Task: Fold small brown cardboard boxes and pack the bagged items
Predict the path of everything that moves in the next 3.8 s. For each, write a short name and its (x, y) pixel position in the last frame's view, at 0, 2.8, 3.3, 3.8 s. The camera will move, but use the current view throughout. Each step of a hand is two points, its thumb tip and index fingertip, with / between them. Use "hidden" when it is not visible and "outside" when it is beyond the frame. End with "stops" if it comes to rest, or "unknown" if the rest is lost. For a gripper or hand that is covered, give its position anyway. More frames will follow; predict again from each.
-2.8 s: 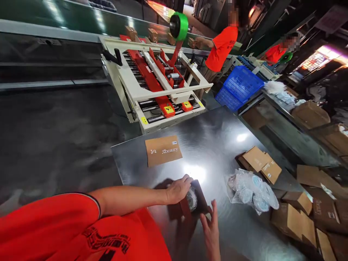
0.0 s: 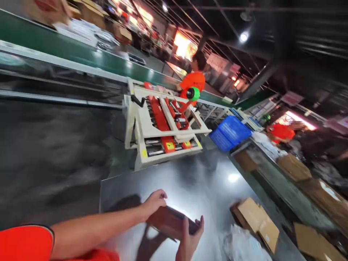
small brown cardboard box: (172, 222) (174, 246) outside outside
left hand: (164, 207)/(166, 201) (190, 219)/(188, 223) (189, 233)/(189, 241) (188, 235)/(191, 230)

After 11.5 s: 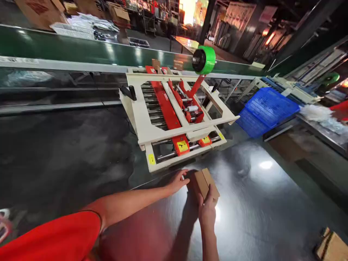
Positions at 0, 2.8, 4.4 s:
small brown cardboard box: hidden outside (146, 228)
left hand: (188, 185)/(190, 177) outside/(183, 251) (129, 250)/(141, 223)
right hand: (201, 194)/(210, 188) outside (149, 237)/(169, 216)

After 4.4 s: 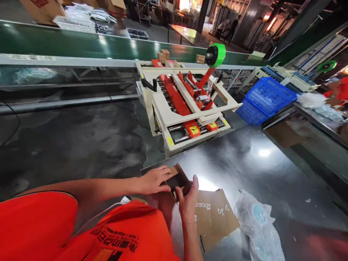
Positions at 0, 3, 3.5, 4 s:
small brown cardboard box: (177, 181) (191, 185) (189, 185) (189, 182)
round item in clear plastic bag: (254, 215) hidden (192, 190) (189, 184)
left hand: (171, 190)/(173, 179) (189, 166)/(194, 169) (189, 171)/(191, 163) (184, 191)/(182, 185)

